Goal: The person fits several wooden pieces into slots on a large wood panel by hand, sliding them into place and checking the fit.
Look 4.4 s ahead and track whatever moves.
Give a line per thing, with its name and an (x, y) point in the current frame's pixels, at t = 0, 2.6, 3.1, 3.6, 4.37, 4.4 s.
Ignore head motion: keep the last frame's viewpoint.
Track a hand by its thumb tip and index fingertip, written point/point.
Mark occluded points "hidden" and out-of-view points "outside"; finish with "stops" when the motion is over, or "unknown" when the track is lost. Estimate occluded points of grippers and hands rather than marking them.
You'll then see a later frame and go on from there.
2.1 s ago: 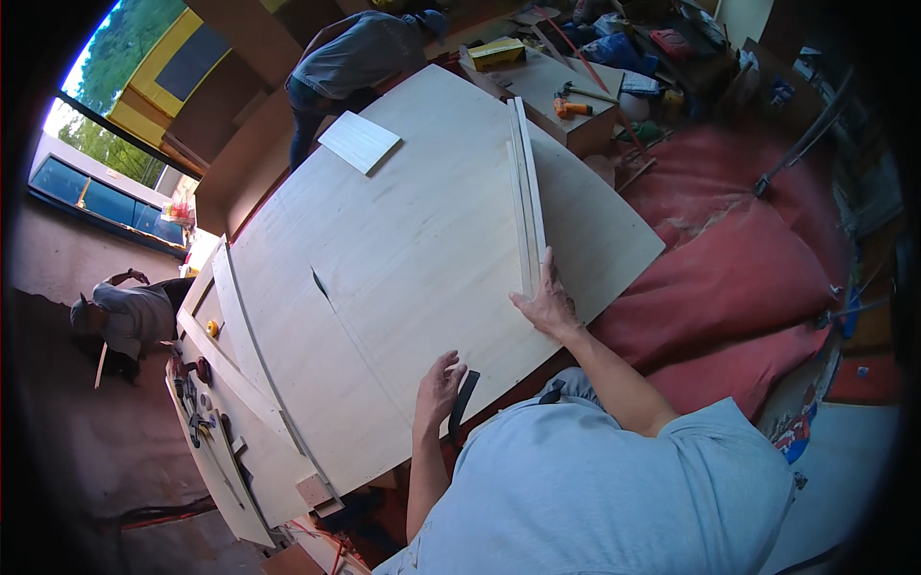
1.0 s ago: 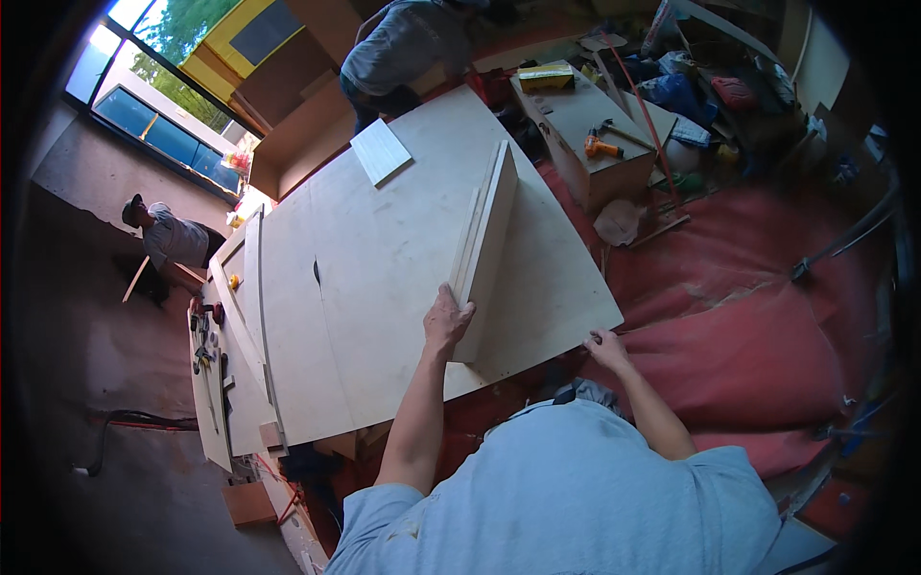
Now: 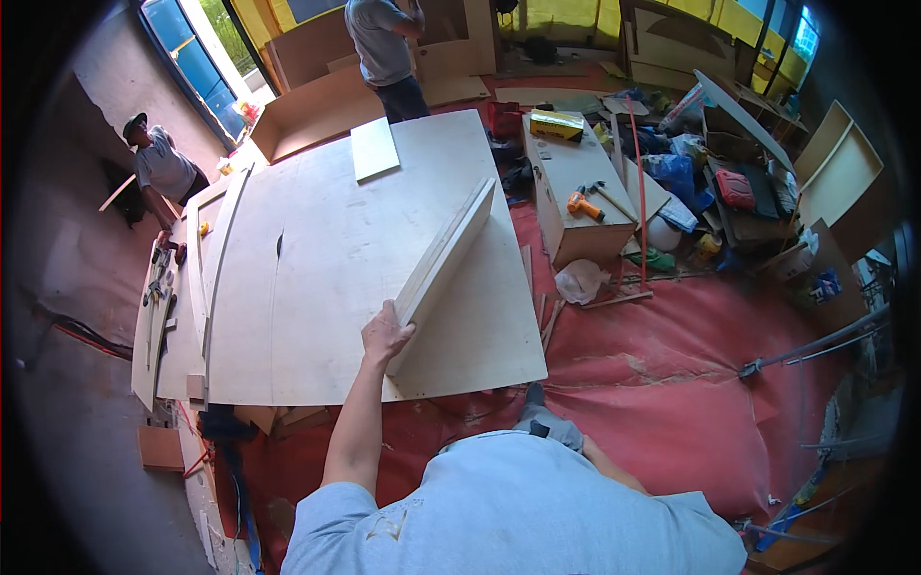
left hand: (411, 325)/(392, 314) (404, 327)/(384, 321) (411, 324)/(390, 317) (396, 305)/(387, 317) (425, 318)/(411, 325) (428, 320)/(413, 326)

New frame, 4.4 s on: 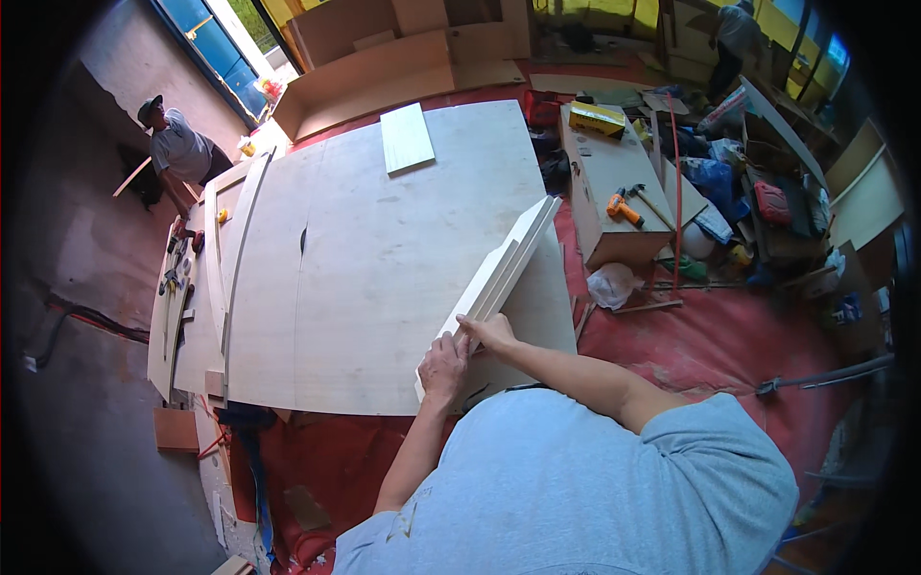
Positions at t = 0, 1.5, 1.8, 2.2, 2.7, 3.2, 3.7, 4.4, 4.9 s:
stack of long plywood boards: (492, 285) (464, 296) (467, 301) (468, 290) (458, 275) (460, 277) (458, 276) (466, 276) (468, 277)
left hand: (467, 339)/(451, 342) (452, 374)/(435, 378) (459, 373)/(443, 370) (463, 369)/(450, 373) (447, 342)/(437, 347) (452, 349)/(440, 351) (438, 315)/(427, 316) (443, 291)/(439, 285) (450, 332)/(445, 330)
right hand: (460, 319)/(470, 328) (474, 318)/(495, 306) (476, 321)/(485, 303) (499, 382)/(518, 382) (479, 359)/(501, 368) (485, 369)/(504, 366) (482, 325)/(499, 325) (481, 296)/(497, 287) (495, 330)/(504, 321)

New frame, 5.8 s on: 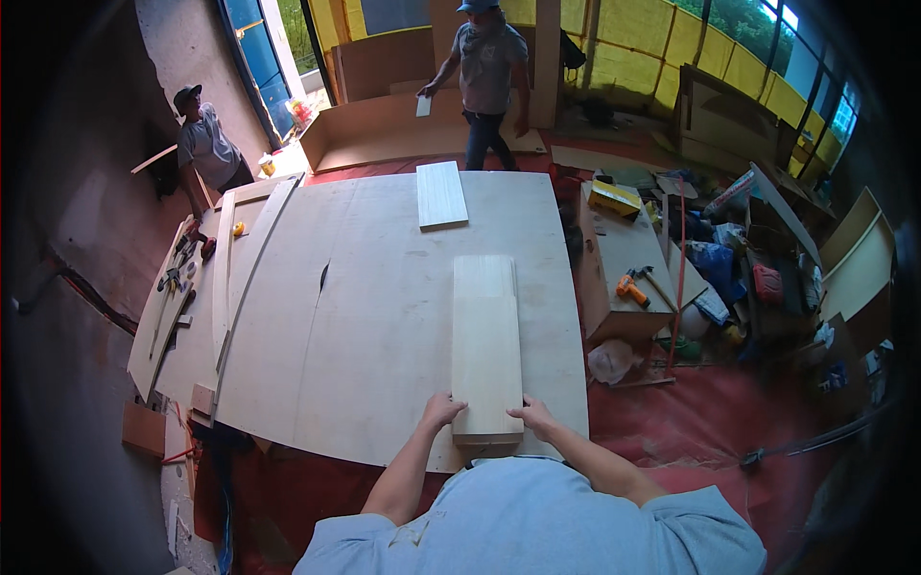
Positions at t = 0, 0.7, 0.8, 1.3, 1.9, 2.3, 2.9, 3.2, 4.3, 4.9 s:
left hand: (465, 406)/(460, 401) (464, 373)/(462, 360) (463, 374)/(460, 362) (470, 392)/(460, 384) (419, 461)/(402, 446) (416, 476)/(397, 450) (418, 477)/(407, 451) (374, 475)/(376, 470) (277, 426)/(280, 422) unknown
right hand: (508, 412)/(510, 401) (510, 428)/(512, 414) (511, 428)/(513, 414) (517, 429)/(522, 412) (516, 424)/(523, 410) (514, 442)/(528, 421) (515, 450)/(536, 426) (522, 473)/(547, 463) (396, 400)/(404, 387) (406, 401)/(417, 386)

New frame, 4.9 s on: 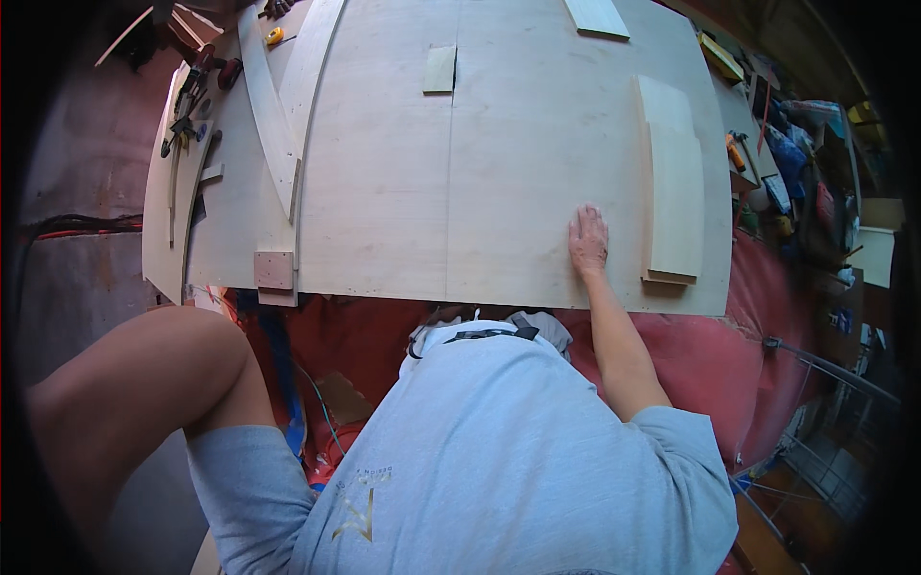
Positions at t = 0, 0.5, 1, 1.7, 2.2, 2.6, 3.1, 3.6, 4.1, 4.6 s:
right hand: (571, 225)/(582, 208) (555, 276)/(570, 262) (569, 356)/(614, 303) outside unknown

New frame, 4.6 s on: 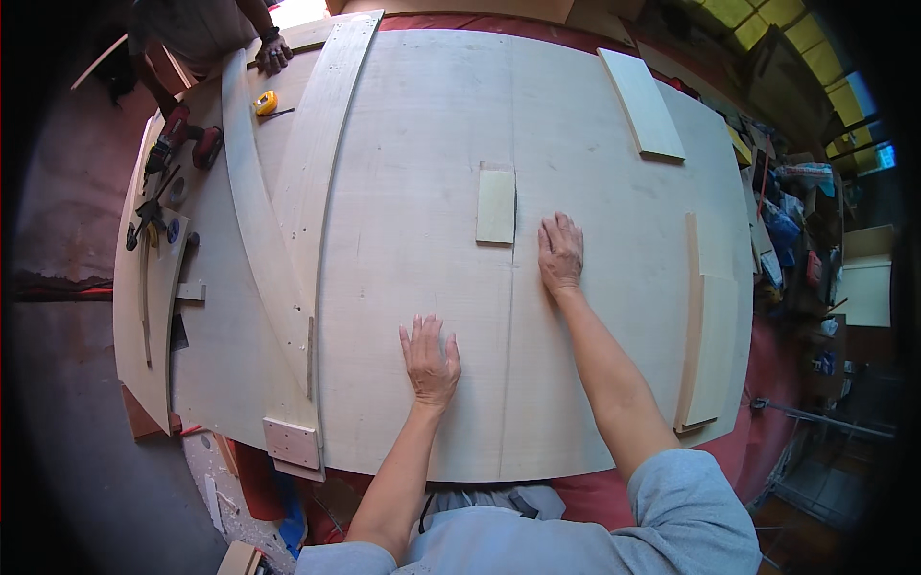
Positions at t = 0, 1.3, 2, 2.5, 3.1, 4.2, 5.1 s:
left hand: (450, 340)/(434, 320) (488, 218)/(481, 202) (489, 216)/(486, 205) (492, 215)/(490, 208) (494, 216)/(491, 208) (502, 219)/(498, 206) (502, 218)/(499, 203)
right hand: (542, 231)/(547, 218) (517, 214)/(518, 208) stops

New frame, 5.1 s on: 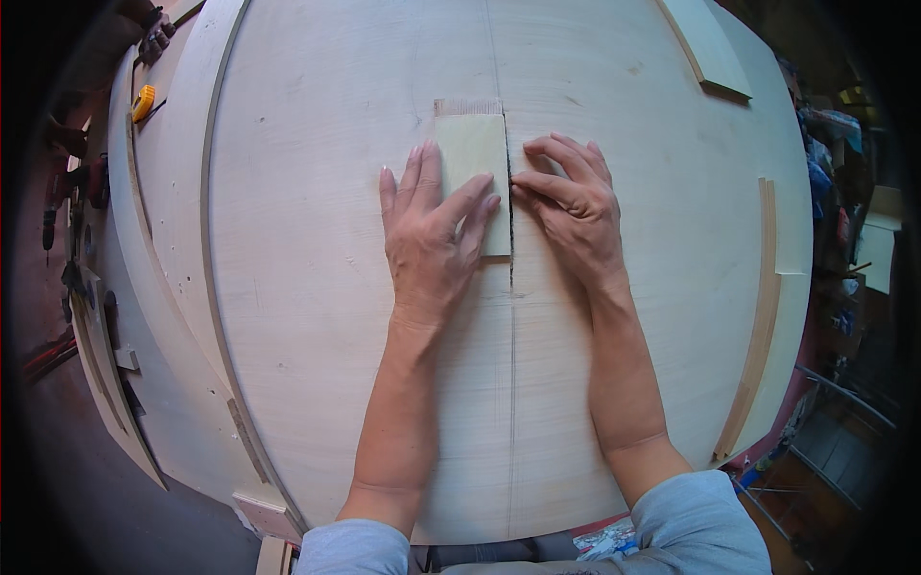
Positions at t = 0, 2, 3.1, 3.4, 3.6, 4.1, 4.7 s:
small beveled wood piece: (473, 178) (474, 141) (482, 173) (472, 173) (472, 173) (465, 176) (463, 178)
left hand: (495, 201)/(486, 174) (499, 193)/(483, 171) (504, 199)/(488, 176) (491, 202)/(475, 176) (487, 202)/(473, 177) (474, 204)/(462, 180) (476, 204)/(467, 181)
right hand: (520, 192)/(518, 178) (543, 190)/(539, 169) (531, 195)/(526, 179) (521, 197)/(513, 186) (527, 194)/(514, 191) (529, 198)/(502, 194) (530, 196)/(508, 187)

